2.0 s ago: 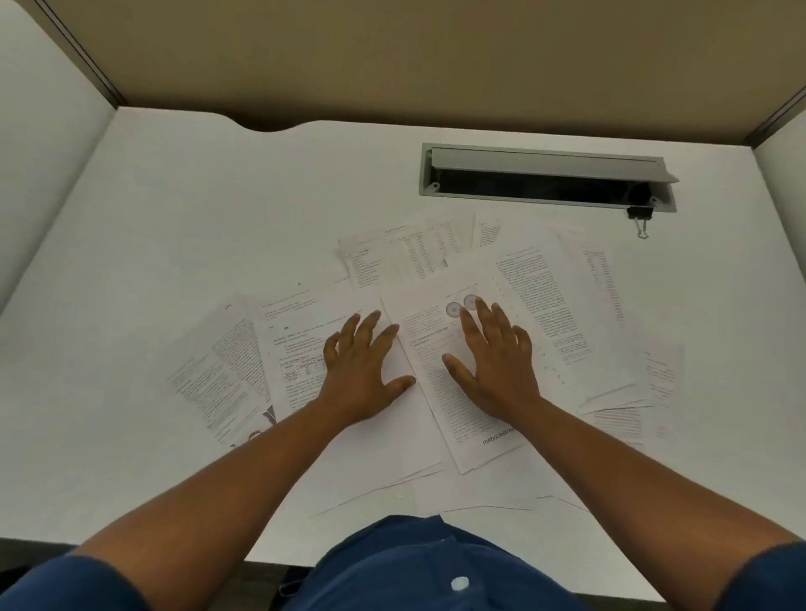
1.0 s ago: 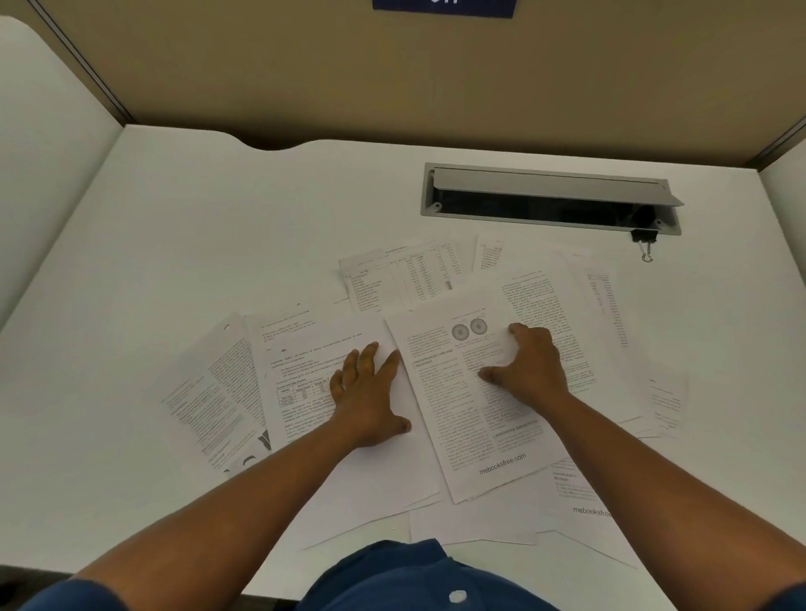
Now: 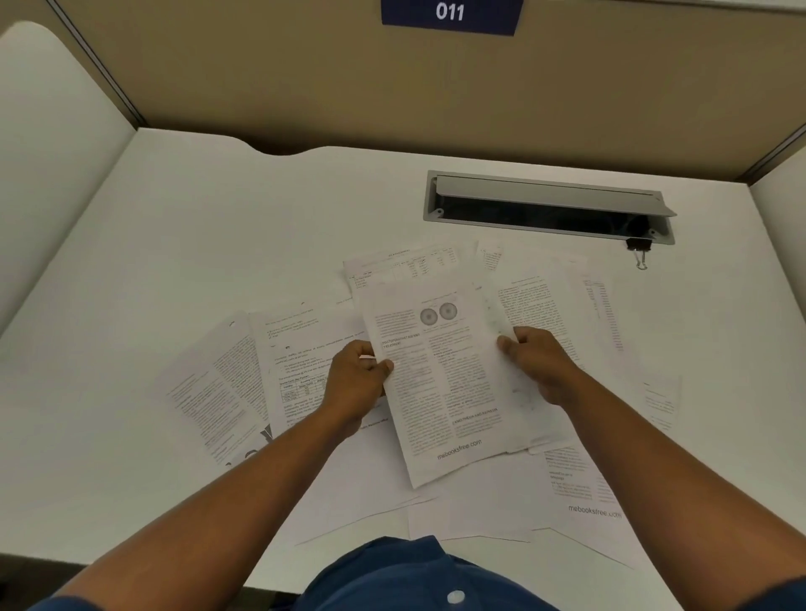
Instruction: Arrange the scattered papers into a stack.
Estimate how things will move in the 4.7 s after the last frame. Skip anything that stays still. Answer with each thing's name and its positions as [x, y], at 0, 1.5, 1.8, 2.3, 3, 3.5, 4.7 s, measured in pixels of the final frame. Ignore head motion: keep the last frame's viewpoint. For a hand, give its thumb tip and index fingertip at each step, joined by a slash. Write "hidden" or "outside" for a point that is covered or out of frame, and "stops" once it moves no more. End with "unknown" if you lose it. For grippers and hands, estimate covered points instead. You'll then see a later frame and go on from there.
stack of printed papers: [447, 375] [402, 394] [401, 386] [394, 376] [403, 396] [400, 401] [397, 401]
sheet with question list: hidden [430, 374] [402, 384] [395, 374] [404, 395] [401, 400] [456, 427]
sheet with text paragraphs: [315, 391] [315, 391] [315, 391] [315, 391] [295, 418] [275, 397] [332, 396]
left hand: [389, 361]/[385, 354] [334, 356]/[348, 364] [354, 364]/[357, 354] [341, 359]/[342, 349] [295, 395]/[289, 390] [283, 383]/[275, 373] [285, 354]/[292, 352]
right hand: [499, 338]/[496, 342] [469, 334]/[472, 349] [443, 352]/[443, 344] [429, 354]/[426, 342] [430, 375]/[432, 365] [437, 381]/[435, 369] [424, 365]/[419, 358]

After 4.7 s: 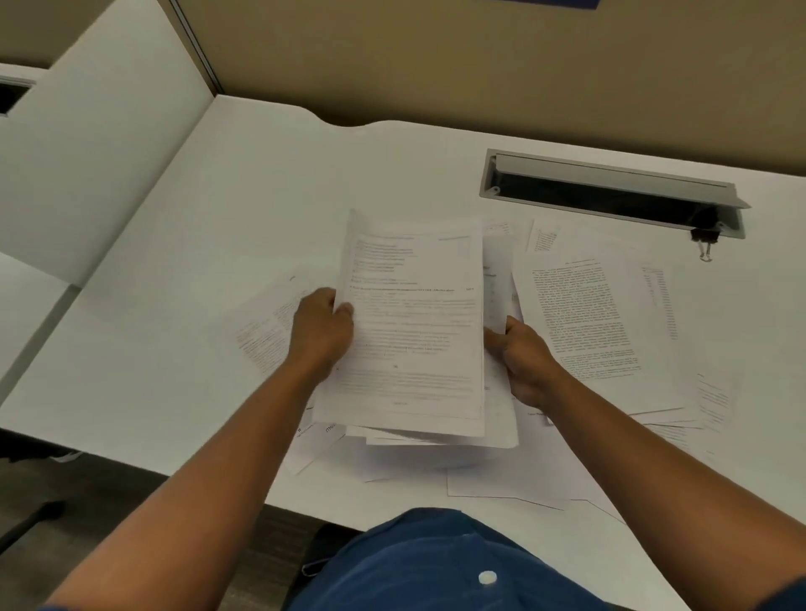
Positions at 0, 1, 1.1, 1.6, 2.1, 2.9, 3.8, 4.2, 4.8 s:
stack of printed papers: [447, 359] [452, 370] [453, 370] [452, 367] [455, 365] [438, 368] [457, 378] [462, 375] [468, 380]
sheet with text paragraphs: [405, 328] [452, 371] [453, 370] [452, 369] [455, 369] hidden hidden hidden hidden
sheet with small table: hidden [369, 376] [370, 375] [356, 354] [332, 272] [436, 359] [458, 375] [462, 373] [515, 415]
sheet with small table: hidden hidden hidden hidden [366, 435] hidden [378, 376] [387, 316] [429, 374]
left hand: [347, 302]/[353, 303] [369, 353]/[353, 342] [370, 353]/[361, 351] [354, 314]/[334, 332] [306, 225]/[300, 214] [380, 334]/[367, 318] [377, 354]/[372, 353] [373, 275]/[373, 277] [369, 307]/[369, 298]
right hand: [475, 328]/[470, 323] [487, 357]/[487, 349] [487, 358]/[485, 348] [490, 357]/[490, 346] [491, 353]/[488, 341] [478, 344]/[467, 344] [498, 373]/[498, 360] [501, 370]/[500, 356] [497, 356]/[492, 338]

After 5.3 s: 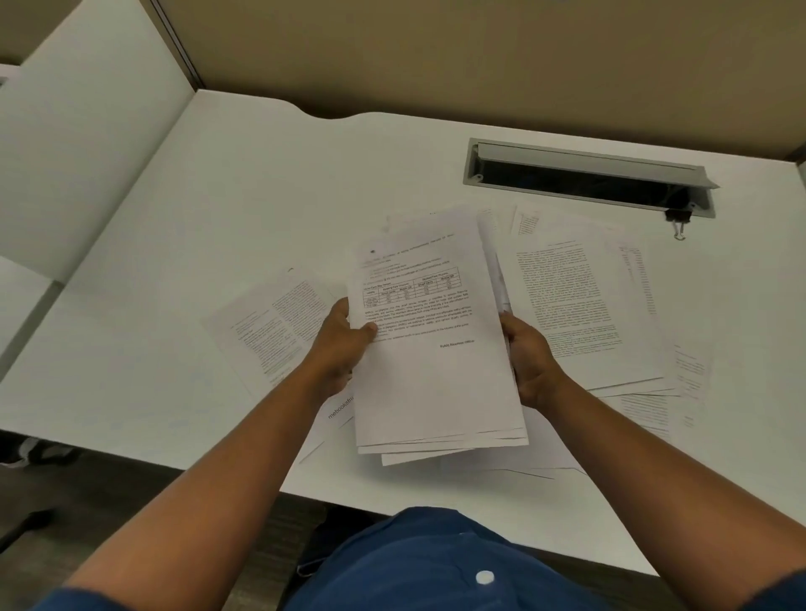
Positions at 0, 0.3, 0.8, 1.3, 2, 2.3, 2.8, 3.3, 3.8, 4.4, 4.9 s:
stack of printed papers: [435, 340] [431, 347] [437, 352] [442, 351] [444, 337] [467, 335] [457, 336] [456, 335] [433, 318] [439, 334] [469, 330]
sheet with two photos: [271, 334] [271, 334] [292, 351] [318, 256] [480, 321] [543, 310] [543, 301] [548, 295] [512, 286] [514, 339] hidden
sheet with dense text block: [567, 305] [567, 305] [567, 305] [567, 305] [567, 305] [567, 305] [564, 311] [563, 311] [582, 268] [483, 299] [459, 324]
left hand: [375, 325]/[366, 302] [350, 342]/[324, 317] [288, 355]/[228, 344] [292, 229]/[287, 216] [399, 316]/[372, 289] [422, 325]/[432, 309] [423, 318]/[424, 299] [421, 315]/[421, 298] [401, 299]/[399, 283] [434, 298]/[433, 289] [432, 305]/[444, 308]
right hand: [491, 309]/[466, 310] [466, 343]/[462, 322] [468, 343]/[468, 325] [469, 338]/[466, 320] [517, 294]/[482, 310] [508, 332]/[501, 313] [595, 337]/[638, 332] [609, 334]/[642, 325] [672, 291]/[657, 302] [564, 315]/[559, 314] [539, 311]/[536, 297]

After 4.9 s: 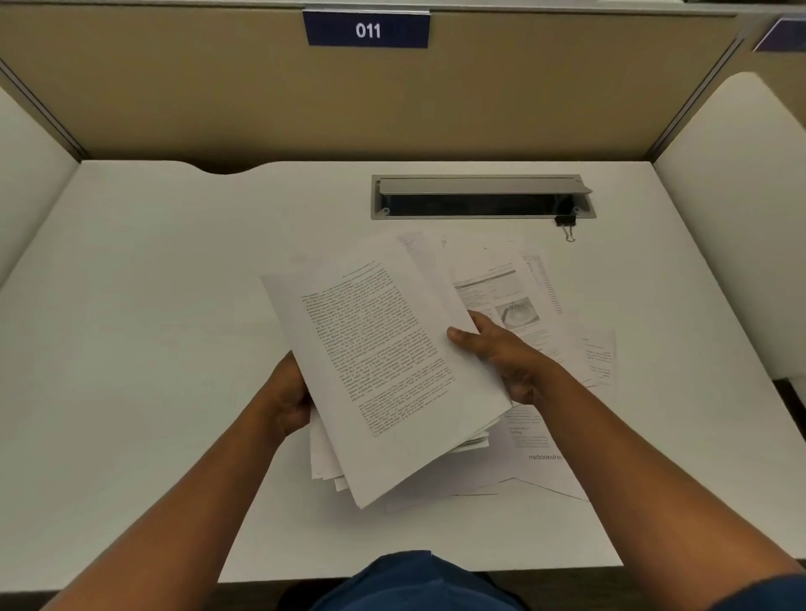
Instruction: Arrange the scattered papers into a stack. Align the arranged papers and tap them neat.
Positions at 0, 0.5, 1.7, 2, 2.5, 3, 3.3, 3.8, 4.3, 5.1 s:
stack of printed papers: [384, 365] [385, 357] [377, 280] [370, 277] [373, 300] [373, 319] [372, 320] [368, 320] [397, 304] [345, 367]
sheet with dense text block: [382, 359] [385, 350] [378, 280] [371, 277] [375, 301] [374, 320] [374, 320] [369, 320] [398, 304] [345, 367]
left hand: [343, 348]/[354, 349] [335, 323]/[343, 322] [268, 305]/[275, 285] [284, 298]/[278, 271] [296, 324]/[294, 301] [301, 344]/[300, 318] [304, 348]/[300, 326] [294, 333]/[296, 318] [305, 341]/[299, 343] [310, 360]/[308, 349]
right hand: [446, 335]/[446, 320] [429, 352]/[432, 315] [447, 322]/[444, 293] [447, 306]/[447, 273] [446, 323]/[440, 294] [440, 343]/[435, 310] [437, 344]/[432, 317] [435, 331]/[433, 314] [447, 334]/[448, 314] [469, 366]/[478, 352]

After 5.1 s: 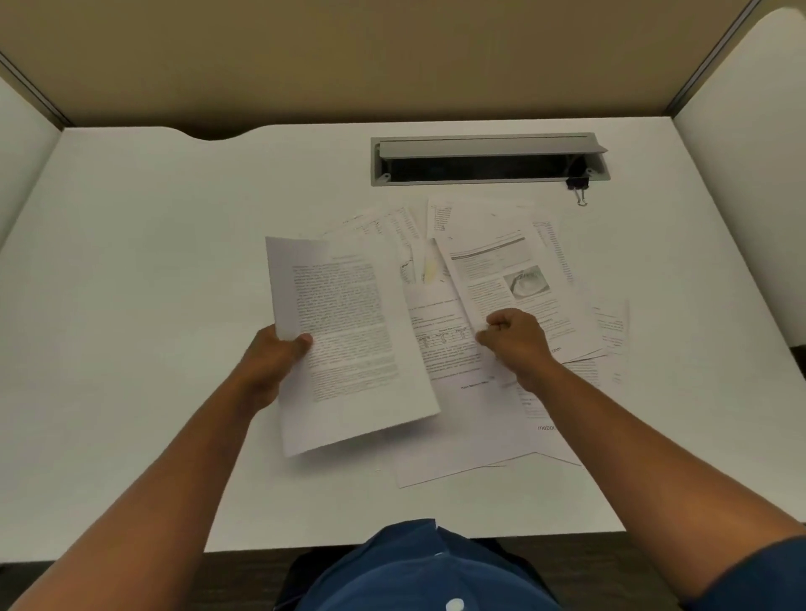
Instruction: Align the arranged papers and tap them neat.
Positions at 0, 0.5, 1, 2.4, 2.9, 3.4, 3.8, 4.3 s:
stack of printed papers: [349, 340] [366, 353] [386, 344] [388, 324] [389, 330] [386, 329] stops
sheet with dense text block: [349, 340] [366, 353] [386, 344] hidden hidden hidden hidden hidden
sheet with eye photo: [519, 296] [517, 299] [513, 297] [391, 318] [398, 325] [394, 324] [391, 327] [392, 331]
sheet with numeric columns: [557, 254] [557, 254] [557, 254] [557, 254] [529, 296] [539, 293] [541, 295] [543, 299]
left hand: [312, 334]/[310, 323] [331, 348]/[331, 337] [350, 337]/[351, 325] [354, 326]/[350, 308] [359, 331]/[357, 312] [355, 328]/[352, 310] stops
right hand: [476, 338]/[485, 323] [528, 319]/[570, 304] [551, 310]/[565, 308] [443, 303]/[461, 270] [540, 323]/[586, 306] [556, 322]/[589, 307] [561, 324]/[594, 308] [564, 324]/[595, 306]

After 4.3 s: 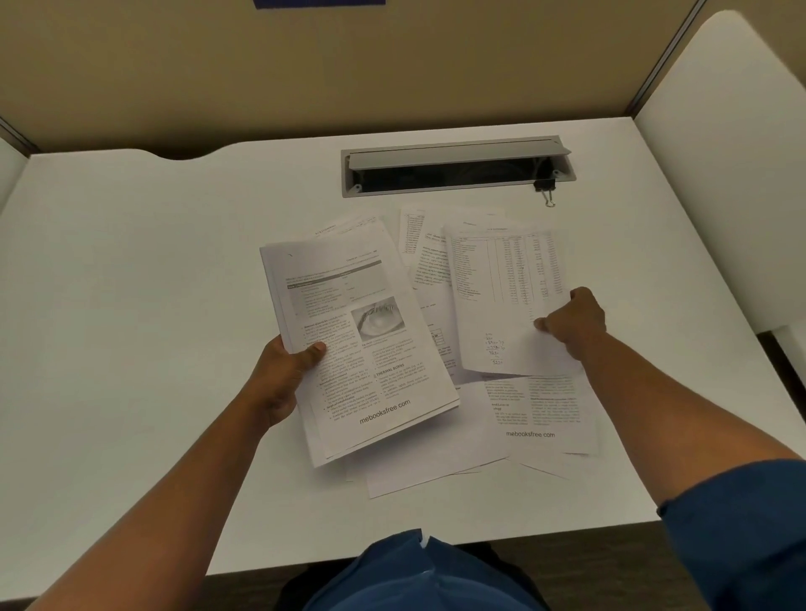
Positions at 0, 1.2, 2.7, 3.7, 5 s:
stack of printed papers: [356, 343] [358, 343] [371, 361] [367, 314] [346, 253]
sheet with numeric columns: [510, 300] [462, 184] [372, 229] [302, 296] [261, 285]
two-column text sheet: [531, 403] [493, 353] [369, 374] hidden hidden
left hand: [325, 345]/[320, 325] [331, 342]/[333, 322] [339, 362]/[346, 331] [290, 295]/[319, 293] [232, 281]/[242, 263]
right hand: [536, 323]/[566, 304] [533, 217]/[527, 208] [460, 249]/[452, 240] [408, 311]/[412, 273] [422, 302]/[425, 278]

